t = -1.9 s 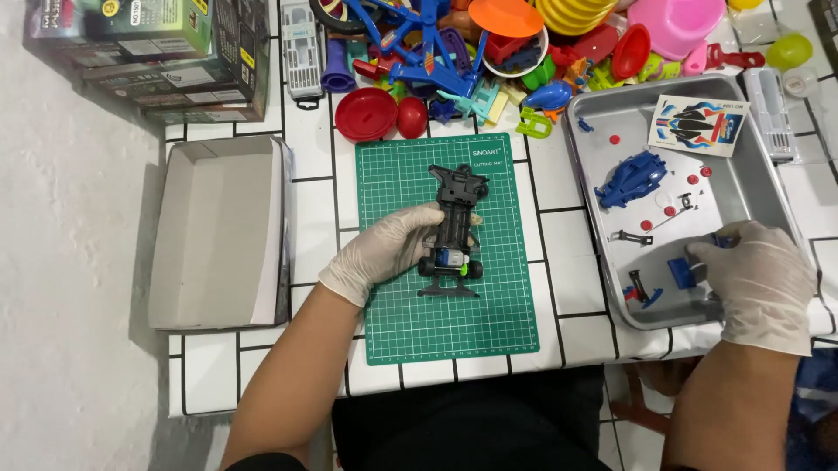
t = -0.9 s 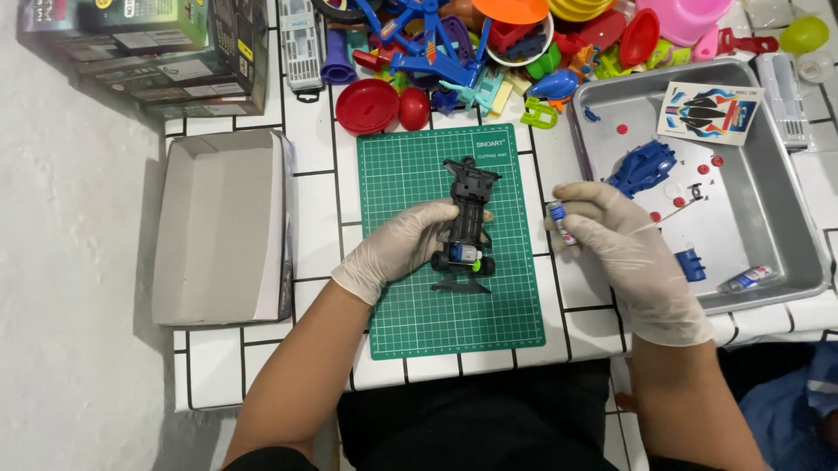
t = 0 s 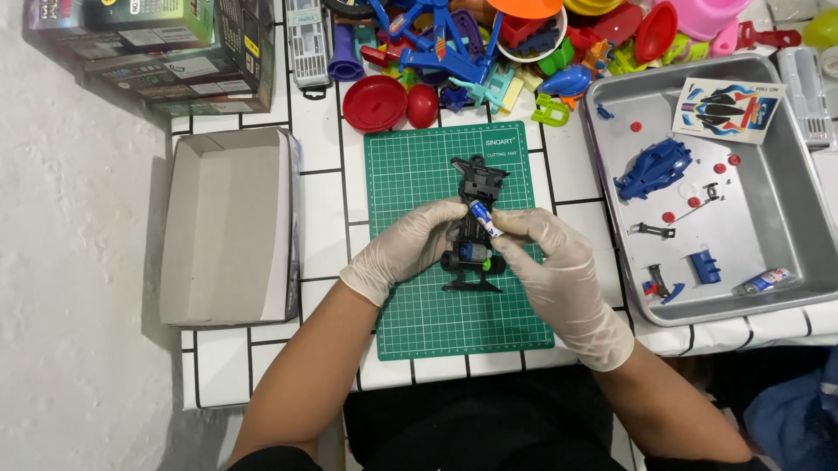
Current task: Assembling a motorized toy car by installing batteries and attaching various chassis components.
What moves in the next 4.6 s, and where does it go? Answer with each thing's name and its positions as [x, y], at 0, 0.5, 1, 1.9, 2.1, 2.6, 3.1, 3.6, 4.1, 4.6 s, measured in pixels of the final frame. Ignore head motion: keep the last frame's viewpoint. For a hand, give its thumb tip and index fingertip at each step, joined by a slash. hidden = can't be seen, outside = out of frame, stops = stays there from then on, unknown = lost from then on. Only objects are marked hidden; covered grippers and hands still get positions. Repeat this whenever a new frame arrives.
blue and white AA battery: [486, 218] [478, 217] [478, 215] [477, 213] [471, 208] [475, 208] [472, 205] [474, 208] stops
blue and white AA battery: [765, 280] [765, 280] [765, 280] [765, 280] [765, 280] [753, 286] [730, 237] [581, 233] [526, 230] [521, 224]
left hand: [465, 213]/[489, 202] [473, 213]/[490, 204] [482, 211]/[496, 205] [485, 215]/[493, 214] [485, 208]/[494, 205] [481, 209]/[496, 204] [477, 206]/[495, 203] [478, 210]/[489, 206] [489, 210]/[491, 208] [490, 214]/[495, 207]
right hand: [490, 241]/[495, 221] [475, 241]/[483, 227] [482, 232]/[486, 220] [485, 233]/[484, 223] [548, 227]/[546, 216] [749, 267]/[777, 272] [729, 244]/[732, 229] [591, 241]/[596, 213] [531, 238]/[542, 215] [528, 234]/[537, 215]

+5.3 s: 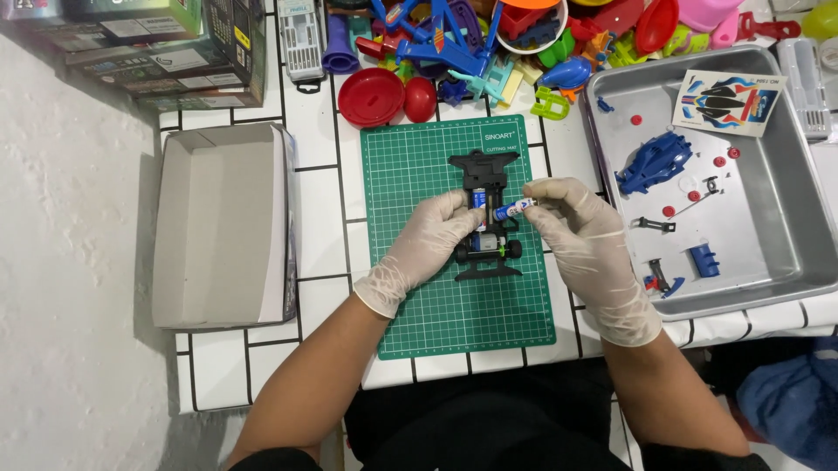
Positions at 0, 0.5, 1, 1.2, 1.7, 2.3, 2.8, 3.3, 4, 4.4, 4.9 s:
black toy car chassis: [486, 215] [486, 215] [489, 212] [491, 215] [476, 221] [476, 222] [477, 223] [477, 223] [457, 201] stops
blue and white AA battery: [479, 209] [480, 210] [481, 208] [483, 212] [469, 212] [470, 213] [470, 215] [470, 215] [448, 191] [452, 195] [457, 195]
blue and white AA battery: [515, 208] [494, 211] [495, 208] [497, 213] [479, 214] [480, 215] [483, 218] [483, 218] [461, 196] [461, 209] [465, 208]
left hand: [492, 211]/[495, 213] [493, 213]/[494, 219] [500, 208]/[505, 202] [498, 216]/[506, 206] [495, 224]/[491, 210] [494, 224]/[493, 216] [495, 224]/[491, 222] [492, 225]/[491, 219] [479, 192]/[475, 178] [478, 201]/[475, 180] [474, 200]/[478, 183]
right hand: [523, 208]/[527, 192] [495, 205]/[500, 191] [498, 205]/[520, 181] [488, 209]/[496, 194] [488, 181]/[485, 157] [477, 190]/[485, 173] [478, 196]/[487, 180] [479, 193]/[486, 178] [487, 169]/[488, 154] [473, 189]/[467, 174] [469, 194]/[478, 181]

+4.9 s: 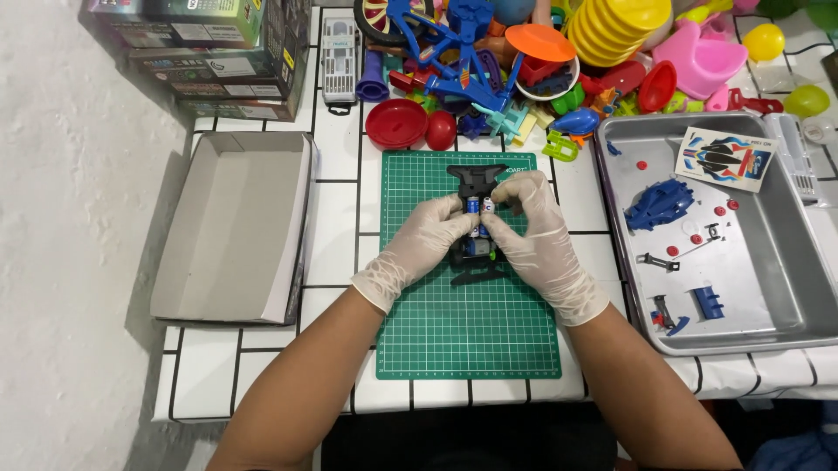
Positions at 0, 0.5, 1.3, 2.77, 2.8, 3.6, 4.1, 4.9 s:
black toy car chassis: [478, 224] [478, 218] [478, 218] [455, 220] [455, 221] [441, 228] stops
blue and white AA battery: [473, 215] [472, 210] [474, 204] [767, 266] [763, 271] [744, 274] hidden hidden
blue and white AA battery: [487, 213] [527, 206] [510, 220] hidden hidden hidden hidden hidden
left hand: [490, 219]/[493, 205] [483, 207]/[486, 206] [474, 205]/[485, 205] [449, 202]/[453, 215] [448, 201]/[450, 216] [431, 210]/[426, 219] [434, 215]/[424, 223] [427, 204]/[418, 209]
right hand: [484, 213]/[495, 201] [513, 207]/[495, 191] [473, 216]/[479, 216] [744, 267]/[739, 255] [743, 273]/[735, 263] [746, 288]/[734, 261] [743, 276]/[745, 251] [692, 263]/[694, 264]

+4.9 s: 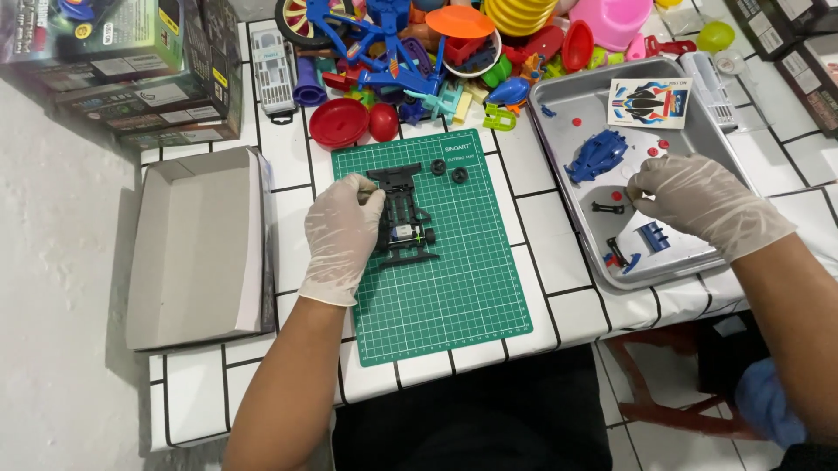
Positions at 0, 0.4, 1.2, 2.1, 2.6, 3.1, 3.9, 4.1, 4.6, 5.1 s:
thin metal axle: [639, 196] [642, 200] hidden hidden [421, 174] [420, 180] [419, 186] [419, 187] [420, 188] [417, 177]
small black wheel: [439, 167] [439, 167] [439, 167] [443, 154] [403, 177] [401, 176] [404, 183] [405, 185] [414, 189] [377, 164]
left hand: [380, 192]/[373, 198] [375, 187]/[370, 185] [415, 177]/[412, 157] [447, 158]/[456, 131] [402, 180]/[408, 155] [404, 178]/[404, 153] [409, 188]/[405, 163] [411, 190]/[408, 166] [420, 193]/[417, 172] [386, 168]/[379, 143]
right hand: [638, 202]/[640, 203] [646, 211]/[652, 215] [476, 149]/[466, 140] [482, 133]/[478, 128] [426, 184]/[422, 176] [427, 185]/[421, 177] [426, 188]/[419, 184] [429, 189]/[424, 190] [429, 191]/[421, 190] [447, 161]/[468, 113]

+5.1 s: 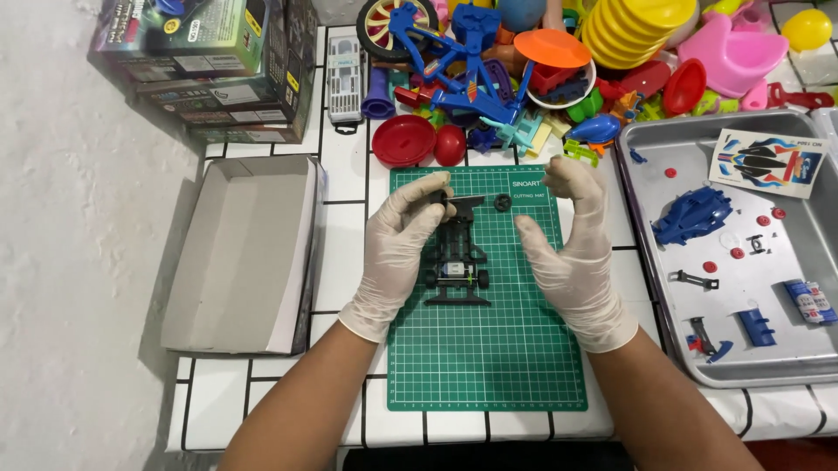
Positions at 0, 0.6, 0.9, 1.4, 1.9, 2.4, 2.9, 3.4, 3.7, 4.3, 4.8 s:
black toy car chassis: [456, 251] [456, 251] [456, 251] [455, 247] [448, 229] [450, 227] [451, 231] [450, 234] [451, 227] [454, 237] [460, 232]
thin metal axle: [480, 219] [479, 205] [514, 189] [502, 187] [512, 187] [502, 190] [503, 195] [500, 200] [503, 193] [500, 199] [510, 199]
small black wheel: [439, 199] [503, 219] [541, 198] [535, 193] [541, 197] [538, 195] [538, 200] [535, 202] [537, 196] [518, 199] [529, 200]
left hand: [448, 207]/[445, 177] [472, 226]/[474, 217] [441, 224]/[421, 233] [442, 228]/[433, 232] [437, 210]/[432, 212] [442, 203]/[438, 186] [442, 202]/[442, 187] [442, 207]/[443, 192] [443, 197]/[443, 183] [440, 211]/[443, 191] [444, 212]/[450, 194]
right hand: [521, 211]/[555, 161] [486, 226]/[493, 205] [519, 201]/[536, 177] [523, 199]/[531, 176] [541, 195]/[540, 183] [527, 201]/[535, 179] [531, 201]/[537, 185] [530, 205]/[531, 188] [530, 204]/[537, 180] [519, 200]/[512, 186] [532, 198]/[521, 191]

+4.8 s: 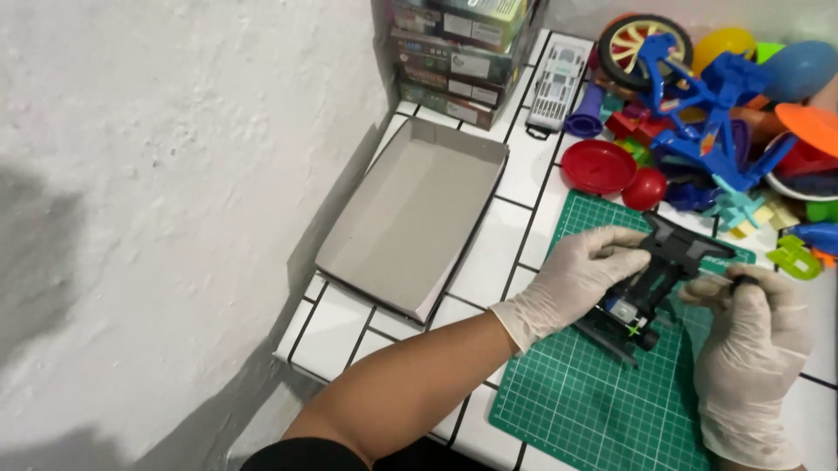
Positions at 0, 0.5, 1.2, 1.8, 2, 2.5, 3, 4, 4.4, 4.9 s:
black toy car chassis: [651, 285] [650, 286] [655, 284] [659, 286] [658, 284] [655, 284] [657, 290] [664, 291] [657, 293] [661, 320]
small black wheel: [742, 284] [715, 275] [712, 274] [713, 276] [712, 274] [708, 275] [702, 280] [712, 256] [698, 258] [662, 280]
left hand: [646, 258]/[650, 242] [649, 258]/[652, 239] [652, 261]/[656, 241] [655, 265]/[658, 245] [656, 266]/[657, 246] [652, 264]/[654, 244] [652, 271]/[656, 248] [654, 274]/[645, 255] [652, 276]/[646, 255] [656, 277]/[678, 266]
right hand: [747, 283]/[733, 271] [713, 281]/[714, 261] [722, 281]/[703, 264] [718, 283]/[705, 265] [716, 282]/[702, 266] [711, 282]/[699, 263] [701, 289]/[694, 271] [672, 298]/[716, 247] [670, 297]/[713, 245] [665, 316]/[679, 268]

